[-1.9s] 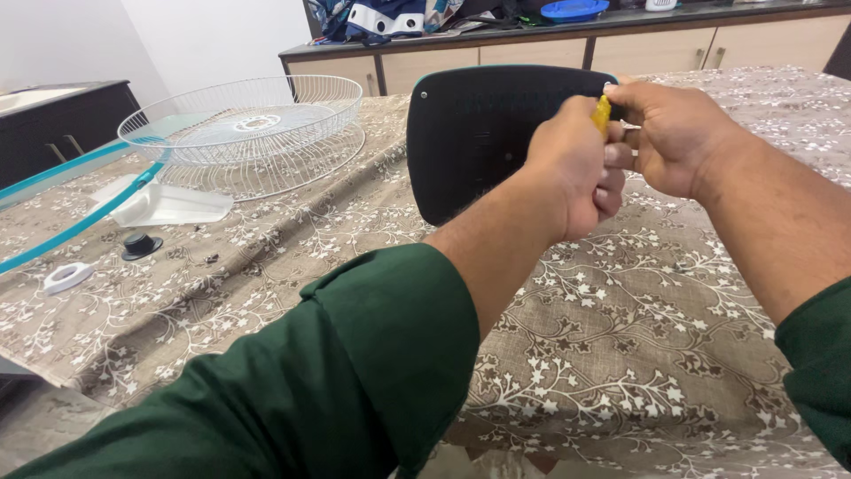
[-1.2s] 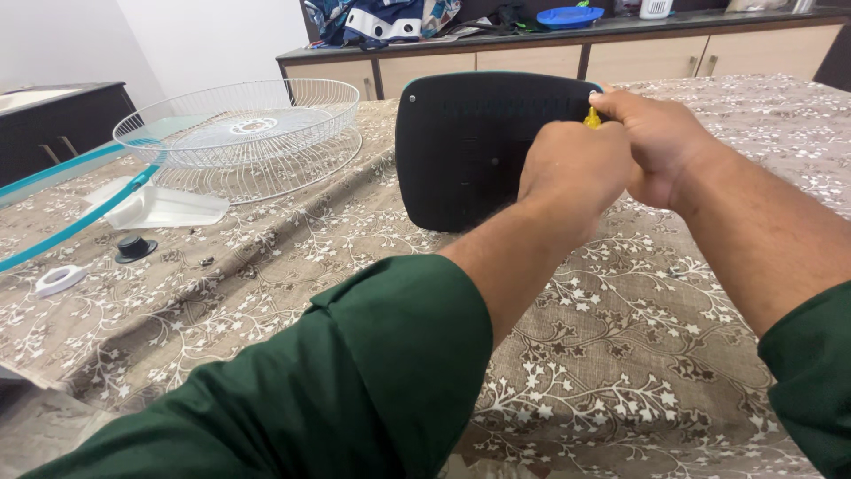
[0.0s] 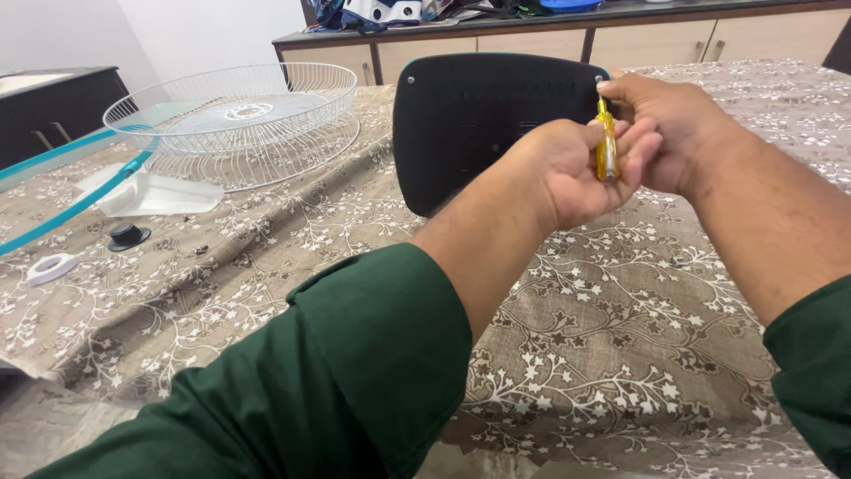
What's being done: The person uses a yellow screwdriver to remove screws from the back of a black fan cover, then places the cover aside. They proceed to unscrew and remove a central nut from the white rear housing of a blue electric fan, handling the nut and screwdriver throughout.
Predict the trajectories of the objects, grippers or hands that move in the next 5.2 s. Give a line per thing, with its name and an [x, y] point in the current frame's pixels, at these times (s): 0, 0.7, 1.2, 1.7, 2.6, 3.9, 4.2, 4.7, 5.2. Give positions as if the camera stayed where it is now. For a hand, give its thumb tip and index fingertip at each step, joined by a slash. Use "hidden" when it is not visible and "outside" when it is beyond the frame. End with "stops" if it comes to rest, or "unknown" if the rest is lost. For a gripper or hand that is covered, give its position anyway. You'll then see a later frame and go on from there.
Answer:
yellow screwdriver: [605, 138] [554, 128] [305, 187] [271, 252] [274, 255] stops
blue table fan body with black base cover and white motor: [489, 130] [460, 156] [460, 156] [460, 156] [460, 156] [484, 154] [504, 158] stops
small silver screw: [600, 80] [576, 99] stops
small silver screw: hidden hidden hidden hidden [413, 287] [473, 254] [469, 258] [414, 234] [404, 237]
left hand: [595, 125]/[625, 126] [576, 132]/[550, 162] [333, 190]/[319, 195] [288, 265]/[269, 245] [280, 268]/[259, 262] [407, 195]/[411, 203] [422, 203]/[421, 200] [417, 236]/[422, 202] [420, 233]/[422, 193]
right hand: [601, 72]/[602, 94] [593, 89]/[615, 89] [380, 229]/[384, 207] [346, 292]/[356, 270] [451, 287]/[453, 276] [487, 255]/[490, 252] [486, 260]/[491, 250] [434, 230]/[435, 228] [432, 226]/[442, 229]

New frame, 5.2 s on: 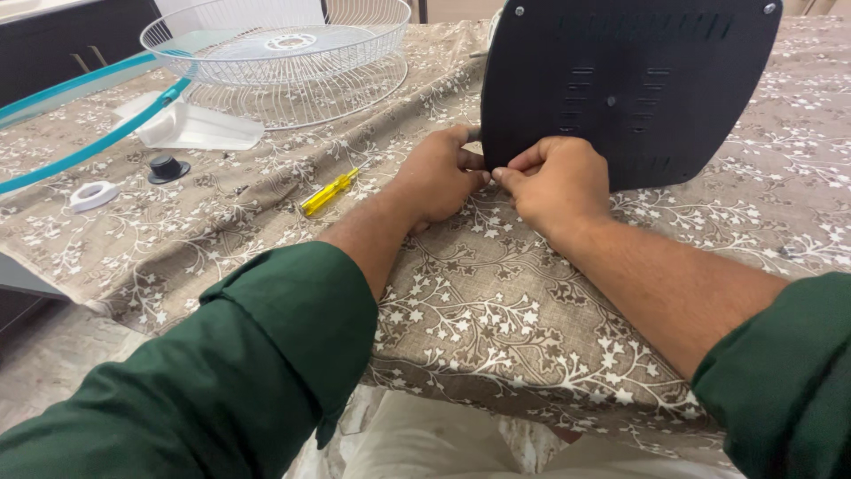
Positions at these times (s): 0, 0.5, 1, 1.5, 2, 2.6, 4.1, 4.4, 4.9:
yellow screwdriver: [332, 190] [332, 190] [376, 202] [423, 215] [516, 206] [516, 206] [516, 205] [510, 208] [507, 209]
left hand: [484, 180]/[489, 137] [485, 187]/[494, 142] [357, 175]/[344, 158] [425, 204]/[425, 214] [478, 178]/[467, 129] [495, 187]/[498, 151] [495, 183]/[498, 150] [494, 179]/[497, 147] [494, 180]/[498, 142]
right hand: [500, 173]/[511, 177] [507, 192]/[511, 185] [491, 264]/[506, 257] [476, 255]/[502, 211] [497, 215]/[498, 228] [508, 215]/[504, 219] [510, 178]/[504, 199] [517, 202]/[501, 205] [514, 197]/[500, 204]

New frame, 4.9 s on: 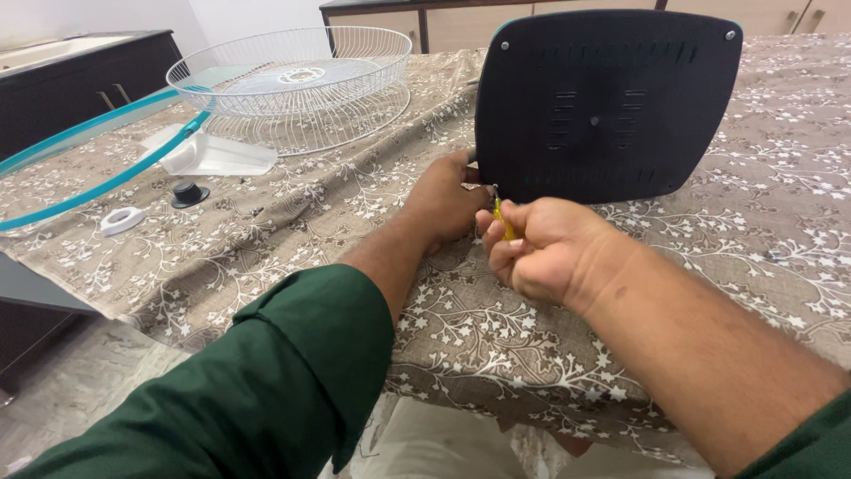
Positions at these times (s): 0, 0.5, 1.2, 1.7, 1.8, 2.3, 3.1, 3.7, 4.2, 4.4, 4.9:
yellow screwdriver: [503, 218] [504, 232] [504, 212] [502, 218] [504, 215] [508, 216] [520, 215] [511, 215] [512, 233] [507, 210] [606, 190]
right hand: [509, 208]/[497, 215] [502, 211]/[486, 224] [503, 211]/[478, 212] [509, 216]/[490, 217] [517, 196]/[492, 217] [511, 215]/[495, 218] [511, 194]/[502, 208] [508, 197]/[502, 208] [509, 209]/[494, 217] [512, 223]/[502, 212] [583, 156]/[584, 181]

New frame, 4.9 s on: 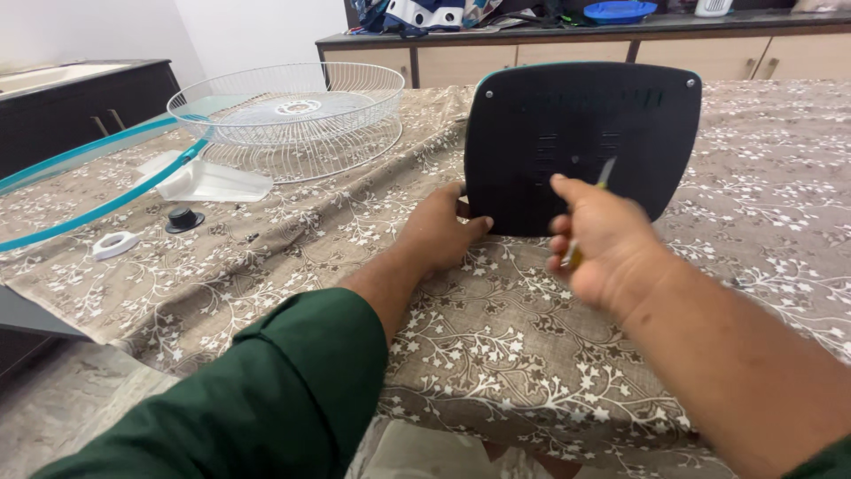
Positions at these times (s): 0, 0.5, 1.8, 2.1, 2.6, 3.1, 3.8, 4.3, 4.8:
yellow screwdriver: [585, 220] [676, 148] [770, 189] [807, 194] outside [767, 159] [618, 166] [527, 221] [511, 252]
blue table fan body with black base cover and white motor: [580, 149] [630, 121] [687, 119] [695, 114] [694, 117] [692, 132] [683, 139] [654, 139] [561, 155]
left hand: [489, 225]/[479, 197] [603, 247]/[600, 221] [486, 89]/[491, 110] [482, 96]/[486, 104] [444, 176]/[445, 164] [472, 221]/[466, 211] [472, 180]/[483, 205] [486, 191]/[488, 212] [477, 267]/[486, 268]
right hand: [563, 187]/[564, 210] [579, 170]/[658, 166] [667, 218]/[748, 198] [704, 209]/[792, 190] [759, 190]/[839, 162] [778, 207]/[835, 183] [578, 188]/[620, 183] [525, 248]/[539, 225] [516, 260]/[512, 229]

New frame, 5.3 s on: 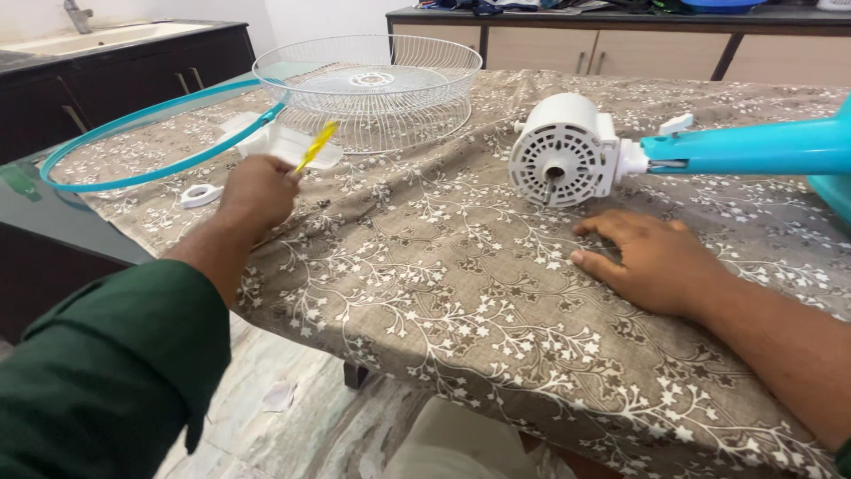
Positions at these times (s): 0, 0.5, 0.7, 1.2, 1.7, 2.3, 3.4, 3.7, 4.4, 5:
yellow screwdriver: [312, 150] [312, 187] [322, 186] stops
left hand: [301, 175]/[300, 181] [302, 188]/[290, 175] [334, 201]/[333, 198] [324, 202]/[307, 212] [386, 192]/[380, 204] [375, 229]/[368, 227] [312, 175]/[284, 169] [320, 165]/[294, 167] [346, 204]/[323, 200] [411, 220]/[409, 220]
right hand: [579, 261]/[584, 229] [558, 250]/[569, 227] [488, 248]/[498, 238] [481, 262]/[489, 254] [482, 261]/[490, 253] [486, 263]/[493, 258] [484, 259]/[494, 255] [482, 257]/[491, 252] [483, 260]/[493, 254] [526, 281]/[529, 272]

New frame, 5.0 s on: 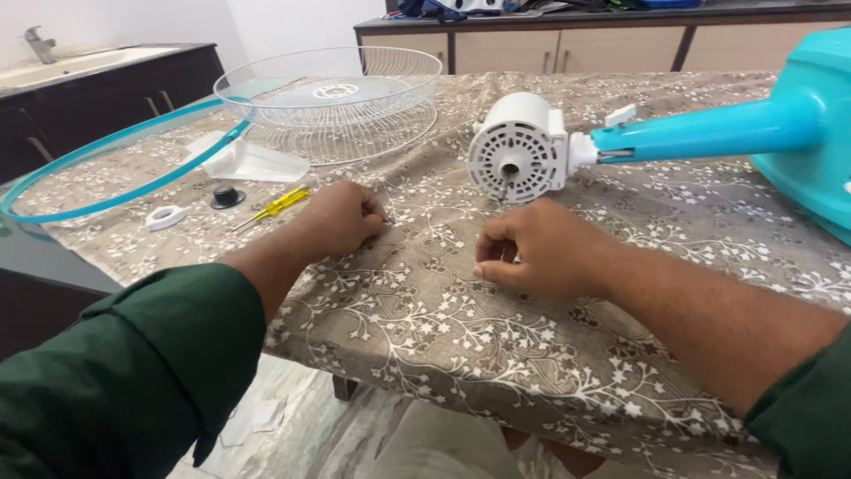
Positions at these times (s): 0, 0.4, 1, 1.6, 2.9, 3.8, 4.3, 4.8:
blue table fan body with black base cover and white motor: [698, 133] [698, 133] [698, 133] [735, 109] [651, 97] [672, 120] [700, 102] [713, 121]
left hand: [377, 225]/[375, 225] [383, 201]/[381, 201] [512, 196]/[500, 180] [512, 162]/[518, 157] [505, 47]/[516, 74] [566, 53]/[553, 76] [573, 32]/[553, 55] [597, 59]/[584, 62]
right hand: [486, 273]/[489, 264] [496, 257]/[500, 248] [559, 189]/[553, 197] [587, 181]/[577, 192] [694, 49]/[699, 66] [680, 44]/[677, 64] [578, 54]/[588, 58] [591, 59]/[604, 65]

